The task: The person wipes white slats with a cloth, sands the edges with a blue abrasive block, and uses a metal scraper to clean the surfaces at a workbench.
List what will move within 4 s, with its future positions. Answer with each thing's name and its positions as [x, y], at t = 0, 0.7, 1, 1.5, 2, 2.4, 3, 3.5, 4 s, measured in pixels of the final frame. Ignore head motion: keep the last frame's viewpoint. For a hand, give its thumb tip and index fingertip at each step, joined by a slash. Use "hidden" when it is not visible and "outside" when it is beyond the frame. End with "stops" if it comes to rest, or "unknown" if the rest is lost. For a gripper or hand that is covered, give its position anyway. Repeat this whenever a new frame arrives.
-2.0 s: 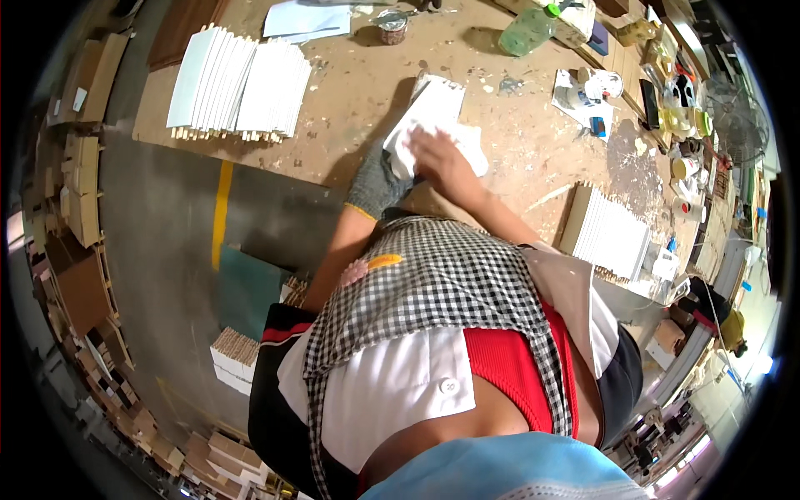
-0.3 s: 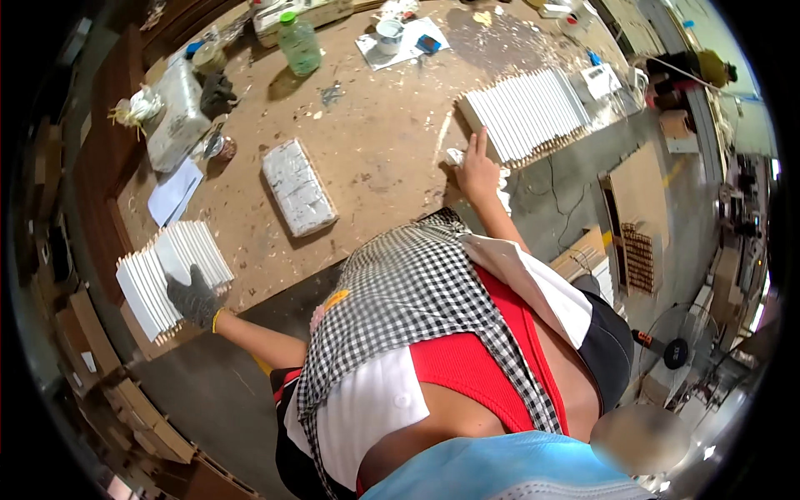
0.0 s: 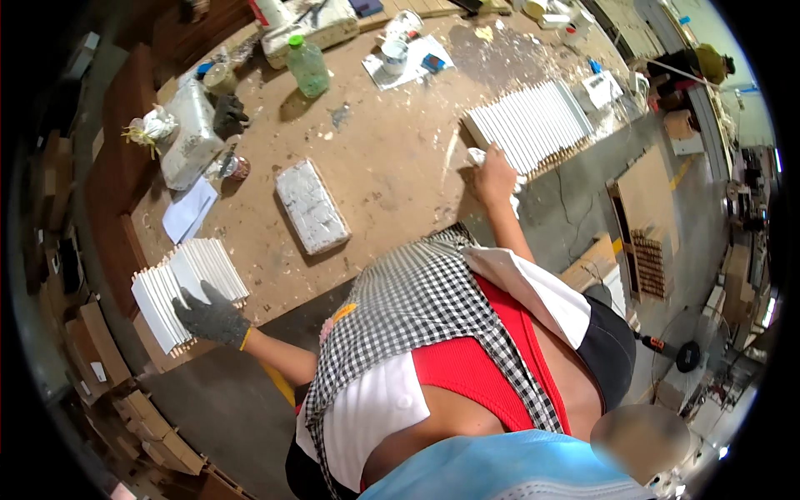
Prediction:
white cloth: [490, 169] [452, 187] [327, 258] [325, 165] [298, 186] [270, 194] [350, 150] stops
blue abrasive block: [432, 62] [432, 62] [432, 62] [432, 62] [432, 62] [432, 62] [433, 71] [296, 147] [286, 151]
white slat with dowels: [189, 276] [190, 302] stops
white slat with dowels: [481, 137] [429, 155] [303, 215] [302, 224] [302, 229] [301, 222] [295, 203] stops
left hand: [203, 279]/[183, 288] [277, 241]/[260, 234] [324, 235]/[307, 223] [339, 244]/[304, 230] [349, 250]/[297, 244] [342, 244]/[295, 240] [307, 247]/[276, 232] stops
right hand: [480, 169]/[495, 146] [441, 160]/[447, 152] [325, 209]/[327, 217] [353, 153]/[358, 126] [305, 156]/[305, 143] [308, 189]/[293, 180] [438, 76]/[443, 64] [324, 158]/[310, 142] [318, 157]/[301, 144]

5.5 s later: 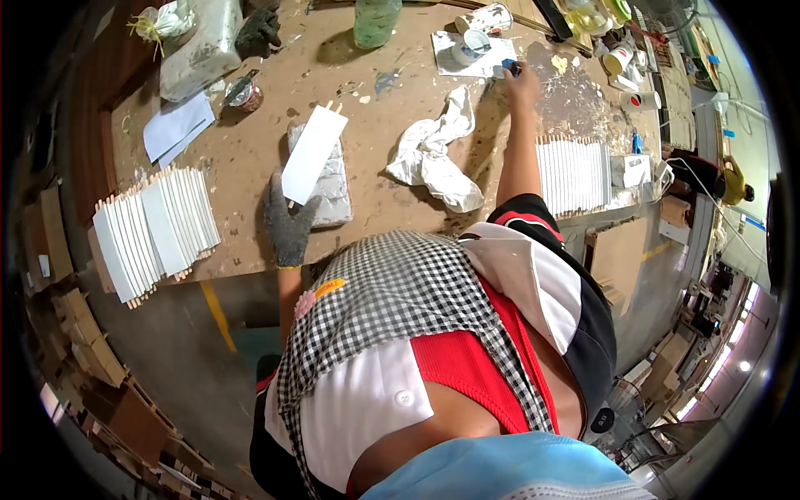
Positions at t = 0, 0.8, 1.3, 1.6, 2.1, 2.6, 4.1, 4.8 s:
white cloth: [436, 155] [331, 163] [349, 88] [409, 90] [350, 136] [285, 223] [299, 176] [463, 230]
white slat with dowels: [312, 155] [323, 156] [326, 152] [318, 158] [317, 159] [308, 158] [320, 211] [156, 209]
left hand: [313, 199]/[278, 176] [334, 188]/[290, 168] [338, 187]/[290, 166] [295, 180]/[320, 170] [306, 182]/[320, 171] [305, 191]/[312, 178] [305, 240]/[324, 219] [178, 221]/[140, 221]
right hand: [504, 70]/[516, 65] [374, 159]/[362, 132] [366, 62]/[376, 59] [426, 63]/[417, 63] [347, 94]/[349, 90] [339, 231]/[319, 229] [341, 109]/[354, 113] [446, 194]/[457, 196]

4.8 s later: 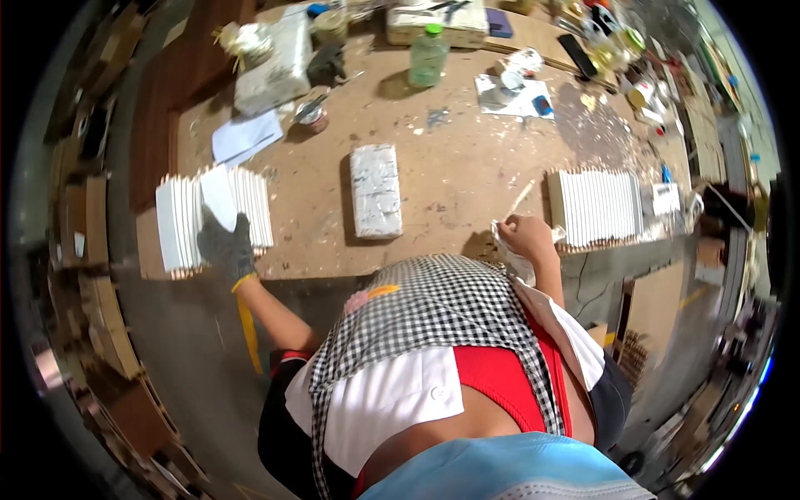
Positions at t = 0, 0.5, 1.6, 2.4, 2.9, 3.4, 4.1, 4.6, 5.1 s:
white cloth: [512, 252] [506, 237] [580, 250] [574, 244] [438, 219] [480, 208] [413, 172] [449, 133] [404, 178]
white slat with dowels: [556, 207] [556, 207] [556, 207] [561, 204] [387, 187] [375, 194] [376, 175] [375, 188] [384, 187]
left hand: [240, 216]/[202, 207] [245, 213]/[206, 203] [240, 211]/[205, 203] [245, 207]/[204, 211] [318, 202]/[293, 188] [415, 217]/[390, 195] [396, 208]/[360, 185] [387, 204]/[378, 192] [370, 204]/[385, 195]
right hand: [499, 225]/[509, 229] [491, 214]/[503, 221] [554, 228]/[574, 221] [555, 219]/[561, 227] [421, 190]/[412, 200] [484, 165]/[477, 164] [398, 184]/[386, 170] [475, 97]/[469, 96] [401, 184]/[391, 173]

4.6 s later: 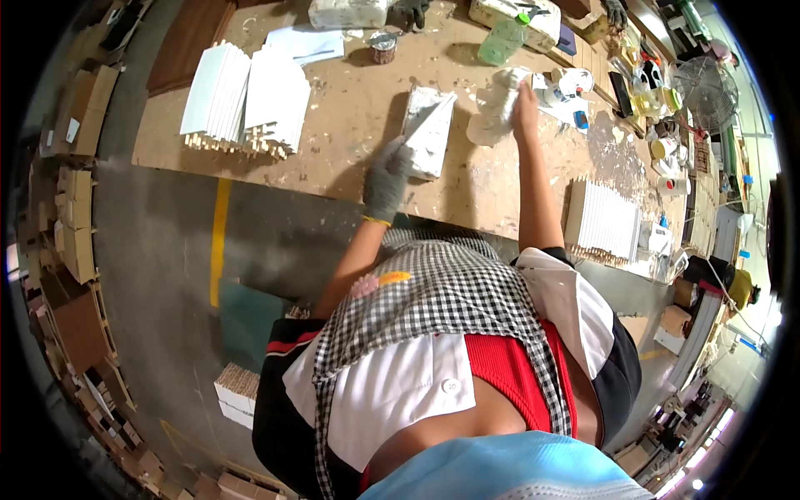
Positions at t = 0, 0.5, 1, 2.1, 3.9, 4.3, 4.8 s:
white cloth: [498, 106] [445, 132] [457, 156] [514, 173] stops
blue abrasive block: [581, 120] [581, 120] [581, 120] [573, 112] [409, 144] [414, 140] [404, 143]
white slat with dowels: [426, 126] [421, 134] [419, 129] [410, 124] [416, 119] stops
left hand: [419, 151]/[412, 137] [399, 147]/[415, 143] [372, 144]/[401, 141] [383, 134]/[386, 137] [376, 127]/[385, 132] stops
right hand: [530, 85]/[523, 82] [435, 137]/[428, 125] [407, 181]/[398, 157] [560, 119]/[571, 113] [424, 169]/[412, 143] [426, 166]/[416, 139] [418, 169]/[406, 142]

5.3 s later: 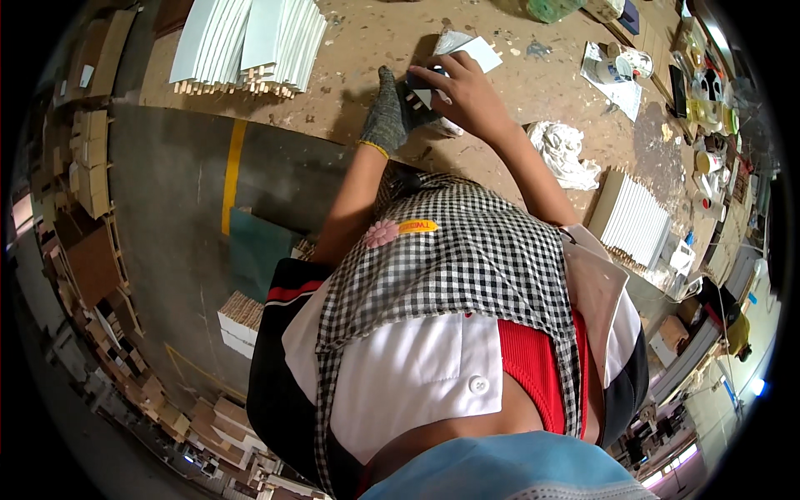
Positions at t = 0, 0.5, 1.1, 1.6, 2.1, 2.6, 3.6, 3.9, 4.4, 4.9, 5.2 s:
white cloth: [561, 154] [561, 154] [561, 154] [561, 154] [540, 137] [453, 95] [458, 122] [479, 115] [473, 151] [510, 99] [464, 90]
blue abrasive block: [420, 79] [418, 82] [529, 105] [631, 99] stops
white slat with dowels: [459, 70] [457, 69] [448, 71] [440, 72] [450, 71] [458, 61] [448, 69] [450, 64] [453, 76] [450, 72] [452, 67]
left hand: [383, 65]/[423, 72] [379, 64]/[423, 74] [374, 66]/[421, 77] [370, 71]/[409, 80] [421, 115]/[386, 77] [432, 109]/[384, 74] [433, 109]/[390, 76] [433, 110]/[389, 73] [412, 88]/[406, 80] [412, 91]/[400, 79] [421, 104]/[390, 70]
right hand: [440, 95]/[414, 67] [445, 95]/[418, 75] [536, 122]/[532, 95] [629, 104]/[640, 105] [542, 137]/[542, 117] [436, 106]/[416, 87] [457, 112]/[438, 101] [459, 125]/[435, 102] [442, 160]/[428, 144] [528, 72]/[522, 55] [422, 91]/[421, 77]

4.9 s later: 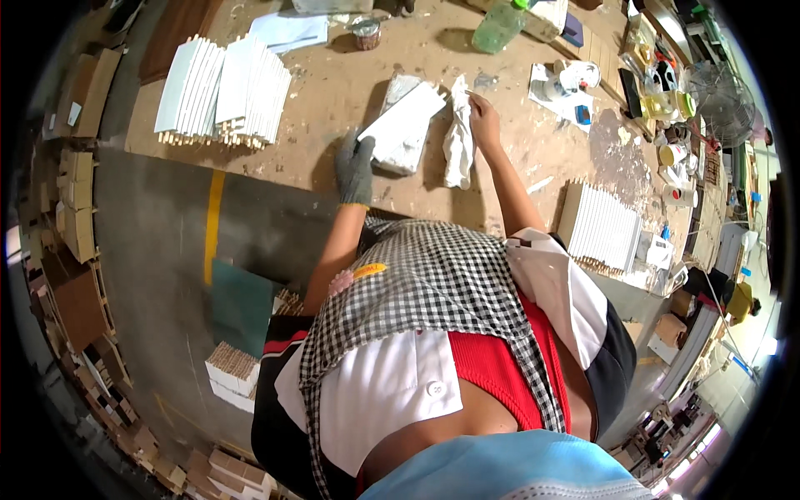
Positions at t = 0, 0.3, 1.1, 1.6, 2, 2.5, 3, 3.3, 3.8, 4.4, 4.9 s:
white cloth: [459, 135] [405, 133] [431, 133] [493, 133] [492, 212] [537, 263] [545, 248] [555, 244] [562, 254] [554, 235] [454, 166]
white slat with dowels: [401, 119] [400, 114] [404, 167] [237, 71] [228, 80] [229, 77] [229, 85] stops
white slat with dowels: [571, 216] [571, 216] [571, 216] [571, 216] [571, 216] [571, 216] [571, 200] [577, 198] [576, 202] [567, 194] [443, 111]
left hand: [369, 140]/[359, 130] [376, 151]/[347, 123] [387, 179]/[392, 158] [262, 91]/[215, 90] [249, 99]/[203, 97] [246, 87]/[207, 75] [396, 140]/[377, 91] [412, 143]/[387, 96] [430, 144]/[407, 97] [461, 161]/[461, 133] [426, 155]/[403, 119]
right hand: [473, 107]/[466, 93] [373, 138]/[372, 126] [426, 82]/[430, 102] [509, 88]/[497, 95] [486, 182]/[488, 190] [537, 230]/[561, 228] [552, 220]/[561, 226] [563, 218]/[576, 213] [559, 224]/[568, 212] [564, 210]/[570, 210] [453, 122]/[444, 123]

